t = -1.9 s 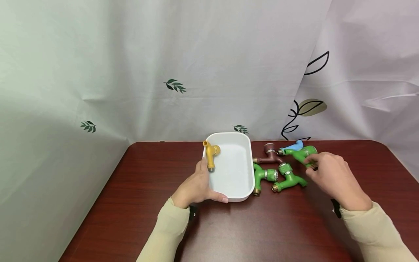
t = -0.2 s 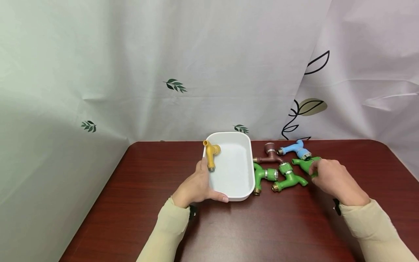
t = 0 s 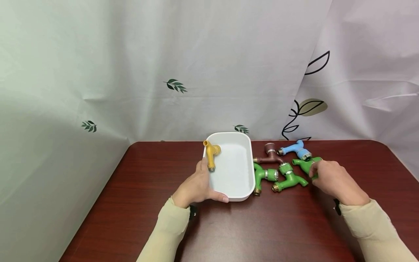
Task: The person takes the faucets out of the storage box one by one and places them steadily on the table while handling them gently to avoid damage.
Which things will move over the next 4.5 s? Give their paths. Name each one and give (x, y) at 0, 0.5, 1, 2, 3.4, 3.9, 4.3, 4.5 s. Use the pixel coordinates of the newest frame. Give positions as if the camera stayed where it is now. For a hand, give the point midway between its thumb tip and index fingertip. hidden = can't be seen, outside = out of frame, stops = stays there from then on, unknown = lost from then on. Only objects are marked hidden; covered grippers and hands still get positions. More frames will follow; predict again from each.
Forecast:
right hand: (316, 181) (315, 184) (315, 184) (305, 171) (228, 162) (216, 154) (207, 150) (204, 148)

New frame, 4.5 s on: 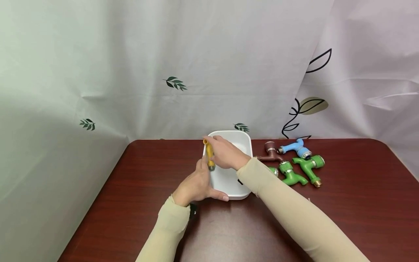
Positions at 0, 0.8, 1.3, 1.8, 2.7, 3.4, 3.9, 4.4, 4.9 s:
yellow plastic faucet: (209, 152) (209, 153) (211, 156) (213, 157) (213, 155) (217, 152) (224, 151) (233, 153) (241, 154)
right hand: (204, 147) (202, 146) (206, 146) (209, 149) (212, 147) (216, 145) (223, 145) (232, 147) (244, 150)

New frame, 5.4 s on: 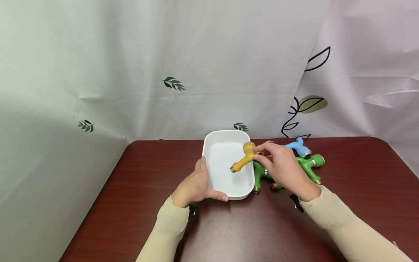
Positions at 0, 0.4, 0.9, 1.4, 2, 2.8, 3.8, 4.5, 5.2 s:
yellow plastic faucet: (248, 156) (256, 159) (264, 162) (271, 167) (283, 171) (304, 183) (320, 192) (316, 198) (312, 202)
right hand: (253, 155) (261, 160) (269, 165) (277, 173) (291, 179) (312, 189) (329, 198) (325, 203) (321, 209)

